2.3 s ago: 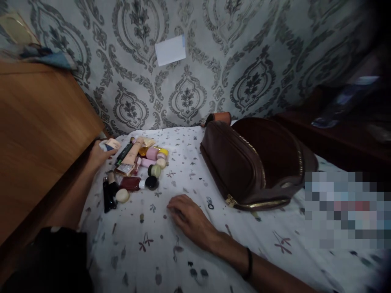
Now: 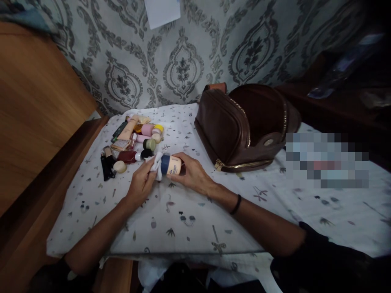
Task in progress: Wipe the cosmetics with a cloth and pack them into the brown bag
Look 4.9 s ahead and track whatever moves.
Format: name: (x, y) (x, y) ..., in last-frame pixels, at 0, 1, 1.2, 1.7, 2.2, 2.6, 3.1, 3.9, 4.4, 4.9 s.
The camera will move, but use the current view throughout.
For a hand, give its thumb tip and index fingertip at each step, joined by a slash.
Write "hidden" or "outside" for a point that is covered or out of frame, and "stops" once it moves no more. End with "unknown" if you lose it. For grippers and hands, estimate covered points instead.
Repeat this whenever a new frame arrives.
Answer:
white wiping cloth: (157, 165) (152, 169) (147, 170) (156, 171) (156, 171) (152, 167) (161, 170) (160, 169) (157, 170) (147, 179)
cream bottle with blue cap: (172, 165) (167, 175) (164, 175) (167, 165) (171, 167) (168, 168) (171, 168) (170, 167) (167, 171) (163, 167)
left hand: (156, 170)/(161, 157) (153, 163)/(160, 168) (151, 159)/(154, 171) (156, 166)/(161, 164) (158, 169)/(157, 168) (154, 166)/(155, 158) (160, 173)/(164, 164) (159, 171)/(165, 158) (158, 166)/(164, 162) (155, 162)/(162, 167)
right hand: (168, 176)/(170, 160) (165, 191)/(162, 168) (164, 191)/(160, 168) (164, 178)/(165, 158) (164, 174)/(166, 160) (165, 178)/(165, 160) (165, 180)/(164, 158) (166, 176)/(168, 159) (169, 182)/(166, 162) (164, 180)/(165, 158)

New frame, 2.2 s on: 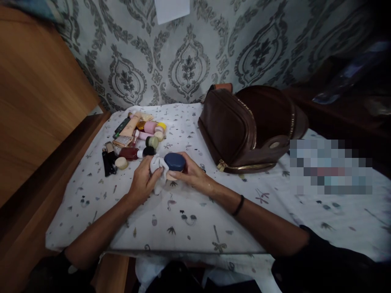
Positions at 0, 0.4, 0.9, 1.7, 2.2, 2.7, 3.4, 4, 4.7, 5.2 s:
white wiping cloth: (158, 168) (154, 164) (164, 168) (163, 167) (159, 168) (149, 176) (153, 179) (154, 178) (159, 167) (172, 169)
cream bottle with blue cap: (174, 165) (172, 167) (174, 167) (173, 166) (170, 169) (166, 166) (166, 170) (169, 168) (173, 163) (171, 166)
left hand: (160, 167)/(160, 166) (157, 164)/(158, 156) (163, 171)/(167, 162) (162, 169)/(168, 156) (161, 164)/(167, 160) (158, 160)/(165, 165) (158, 158)/(165, 170) (161, 160)/(160, 170) (159, 162)/(164, 158) (168, 176)/(175, 165)
right hand: (168, 172)/(169, 158) (168, 176)/(168, 158) (168, 178)/(167, 157) (168, 174)/(171, 157) (172, 181)/(169, 160) (167, 178)/(169, 156) (168, 180)/(160, 166) (167, 178)/(167, 156) (166, 174)/(170, 154) (166, 176)/(175, 171)

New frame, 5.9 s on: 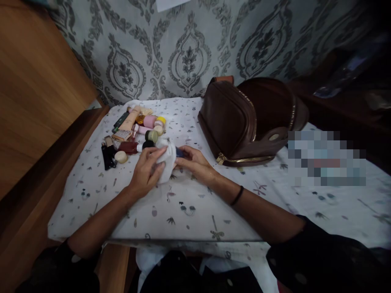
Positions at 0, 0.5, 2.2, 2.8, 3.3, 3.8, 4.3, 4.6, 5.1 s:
white wiping cloth: (167, 160) (161, 157) (152, 167) (160, 169) (163, 169) (131, 146) (122, 138) (117, 134) hidden
cream bottle with blue cap: (178, 155) (169, 164) (255, 79) (242, 85) (234, 89) hidden hidden hidden hidden
left hand: (163, 164)/(166, 147) (163, 162)/(165, 149) (147, 170)/(148, 159) (164, 161)/(157, 158) (165, 159)/(157, 160) (137, 147)/(137, 143) (132, 153)/(136, 145) (126, 136)/(119, 131) (131, 140)/(119, 134)
right hand: (171, 159)/(173, 154) (171, 160)/(170, 154) (249, 86)/(258, 72) unknown

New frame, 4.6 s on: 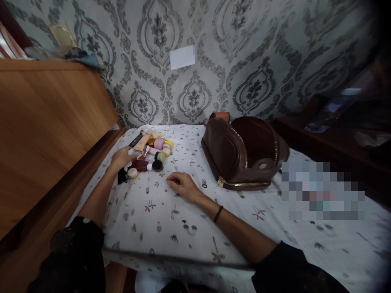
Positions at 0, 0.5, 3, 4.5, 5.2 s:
white wiping cloth: (131, 152) hidden (154, 163) (165, 178) (166, 176)
glittery gold square compact: hidden hidden (161, 171) (172, 190) (174, 186)
left hand: (138, 155)/(133, 150) (142, 158)/(132, 152) (157, 170)/(155, 160) (168, 180)/(171, 177) (169, 177)/(172, 175)
right hand: (169, 182)/(166, 183) (169, 182)/(166, 183) (165, 191)/(164, 174) (171, 210)/(175, 166) (175, 203)/(184, 162)

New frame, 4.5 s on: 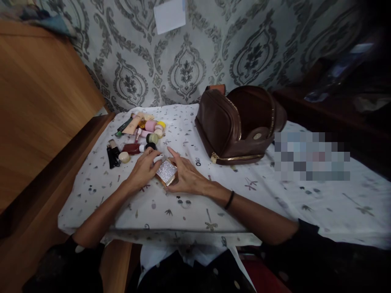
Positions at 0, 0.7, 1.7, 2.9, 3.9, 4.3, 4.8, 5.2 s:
white wiping cloth: (157, 159) (158, 157) (170, 163) hidden (155, 172) (167, 167) (159, 157) (157, 164)
left hand: (160, 160)/(164, 158) (161, 157)/(165, 155) (171, 163)/(178, 164) (163, 173)/(172, 170) (147, 172)/(157, 173) (161, 168)/(171, 169) (155, 163)/(164, 160) (148, 172)/(158, 164)
right hand: (164, 188)/(166, 145) (169, 182)/(176, 140) (169, 181)/(177, 140) (170, 180)/(174, 141) (170, 181)/(172, 143) (169, 181)/(172, 143) (169, 181)/(171, 144) (167, 171)/(164, 160)

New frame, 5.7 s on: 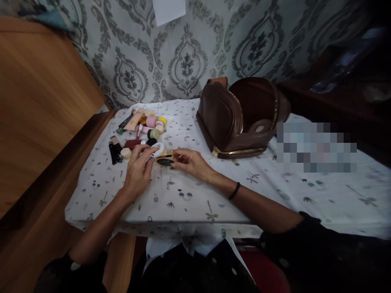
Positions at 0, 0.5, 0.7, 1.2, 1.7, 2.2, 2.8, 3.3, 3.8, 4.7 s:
white wiping cloth: (158, 150) (158, 149) (155, 153) (158, 150) (161, 151) (156, 149) (163, 152) (163, 146) (155, 148) (177, 156)
left hand: (152, 157)/(159, 149) (154, 155)/(161, 147) (150, 156)/(157, 148) (152, 159)/(161, 151) (156, 156)/(163, 146) (151, 154)/(158, 145) (158, 157)/(167, 149) (156, 155)/(166, 146) (151, 156)/(160, 148) (175, 170)/(181, 162)
right hand: (170, 165)/(168, 160) (172, 160)/(171, 154) (172, 161)/(171, 150) (173, 167)/(180, 166) (173, 159)/(177, 156) (175, 163)/(177, 161) (173, 165)/(173, 162) (173, 159)/(173, 155) (172, 166)/(169, 144) (182, 143)/(174, 143)

